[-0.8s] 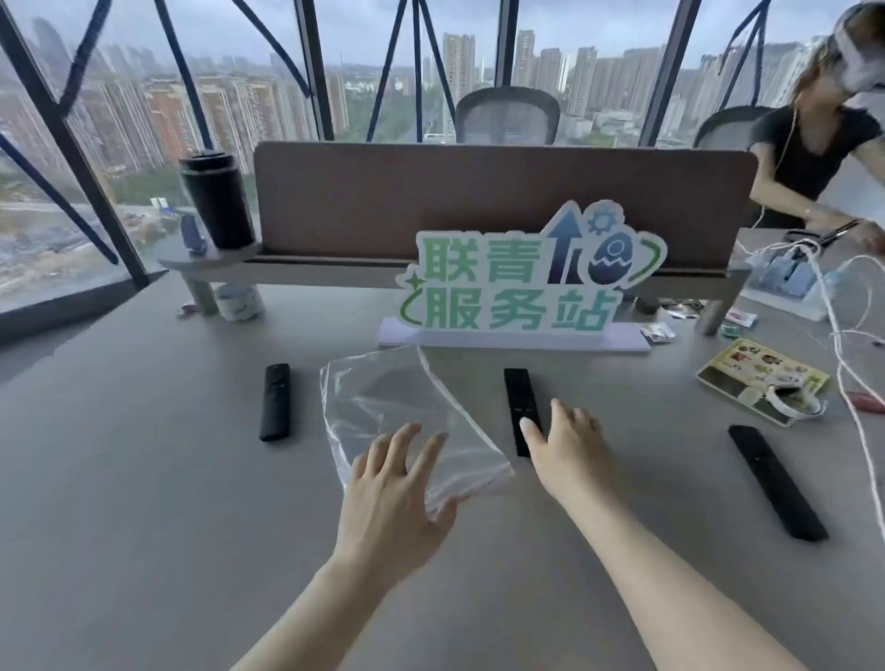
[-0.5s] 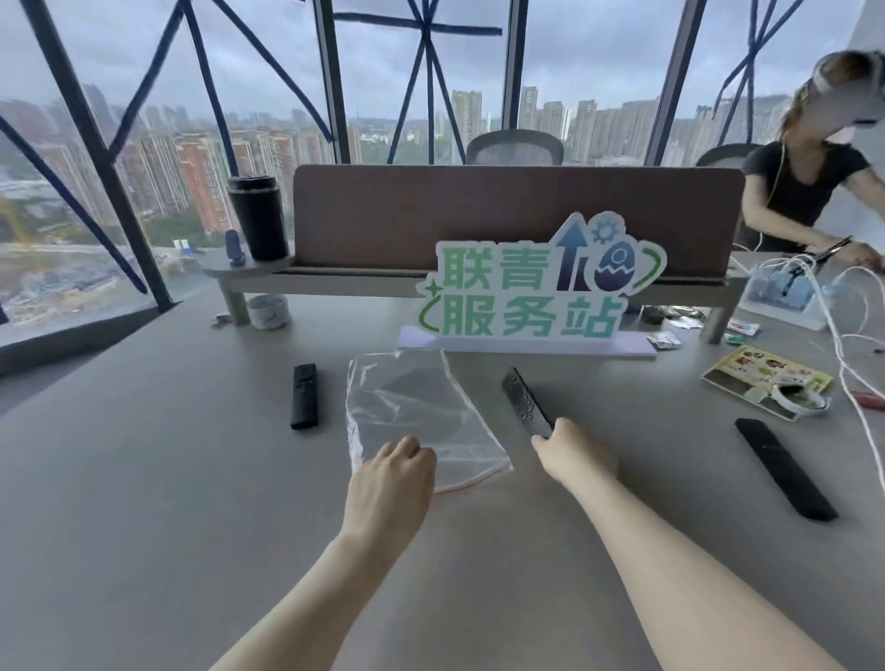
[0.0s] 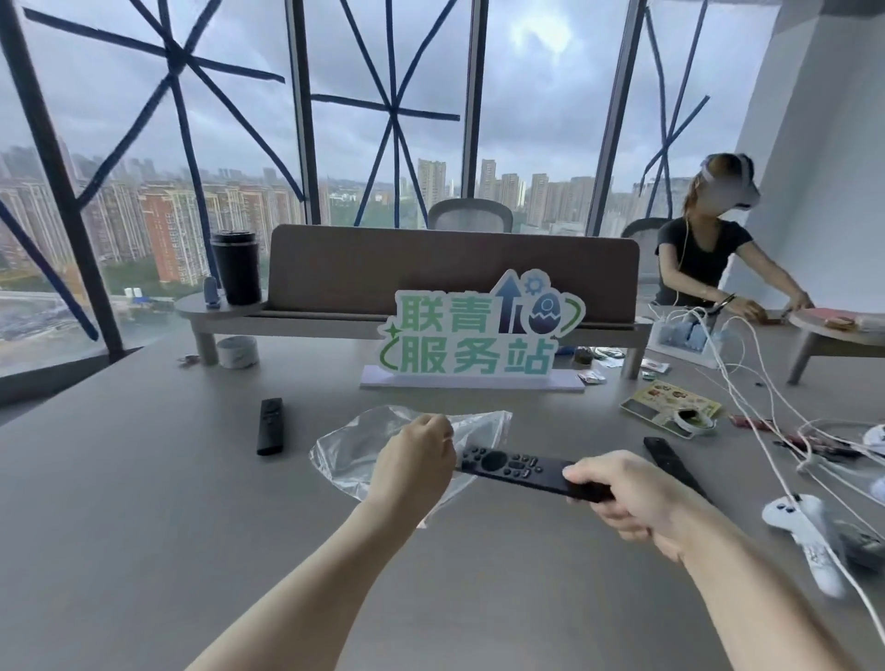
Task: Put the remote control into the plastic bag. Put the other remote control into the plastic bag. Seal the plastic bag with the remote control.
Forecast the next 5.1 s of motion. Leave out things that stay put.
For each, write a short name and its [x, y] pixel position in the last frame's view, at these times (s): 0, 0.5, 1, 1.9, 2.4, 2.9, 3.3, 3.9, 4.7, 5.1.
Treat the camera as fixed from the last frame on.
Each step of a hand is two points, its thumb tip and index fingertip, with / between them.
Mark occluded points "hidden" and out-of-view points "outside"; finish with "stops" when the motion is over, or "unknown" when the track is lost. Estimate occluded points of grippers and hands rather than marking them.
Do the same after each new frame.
clear plastic zip bag: [394, 454] [478, 499] [505, 501] [441, 497] [211, 424] [142, 483] [140, 508] [136, 525] [257, 442] [405, 479]
black remote control: [532, 473] [436, 484] [496, 522] [442, 515] [211, 490] [89, 523] [98, 534] [75, 571] [295, 515] [450, 594]
long black remote control: [673, 466] [673, 466] [679, 471] [454, 511] [233, 484] hidden hidden hidden [201, 513] [338, 557]
black remote control: [271, 426] [271, 426] [271, 426] [271, 426] [271, 424] [271, 421] [268, 412] [263, 440] [253, 499] [387, 534]
left hand: [440, 433]/[444, 437] [504, 461]/[506, 468] [520, 442]/[523, 450] [415, 428]/[420, 445] [177, 297]/[187, 309] [136, 392]/[133, 405] [139, 419]/[143, 431] [138, 434]/[139, 448] [133, 365]/[130, 348] [296, 380]/[294, 366]
right hand: [567, 475]/[579, 501] [640, 511]/[624, 518] [681, 490]/[701, 495] [554, 487]/[529, 487] [361, 430]/[349, 435] [257, 433]/[290, 439] [285, 422]/[289, 436] [207, 470]/[226, 463] [334, 334]/[308, 326] [449, 320]/[451, 339]

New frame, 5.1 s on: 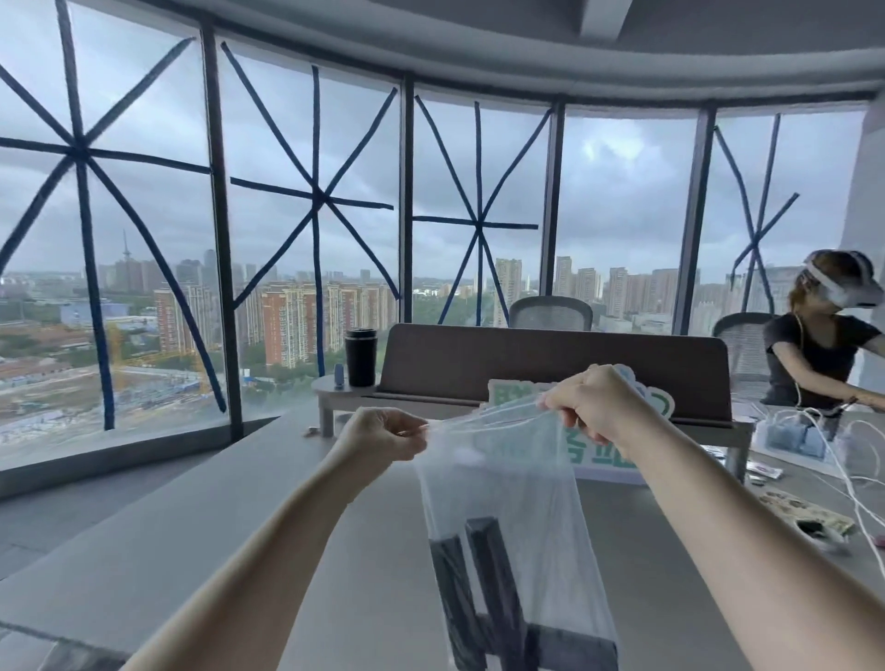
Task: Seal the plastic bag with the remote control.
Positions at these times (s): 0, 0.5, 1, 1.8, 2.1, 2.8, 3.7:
clear plastic zip bag: [512, 540] [569, 535] [576, 539] [556, 534] [493, 515] [460, 529] [373, 459]
black remote control: [556, 647] [594, 628] [593, 627] [530, 614] [462, 590] [435, 606] hidden
long black remote control: [456, 602] [511, 583] [523, 592] [587, 598] [515, 595] [493, 612] hidden
black remote control: [496, 588] [549, 576] [572, 586] [562, 582] [500, 569] [467, 585] hidden
left hand: [431, 445]/[432, 434] [485, 430]/[487, 434] [518, 428]/[522, 435] [487, 423]/[503, 428] [431, 412]/[448, 411] [389, 416]/[400, 417] [323, 440]/[326, 440]
right hand: [549, 406]/[550, 421] [590, 401]/[592, 407] [542, 422]/[545, 434] [546, 418]/[550, 434] [560, 423]/[570, 442] [536, 430]/[574, 455] [409, 456]/[418, 469]

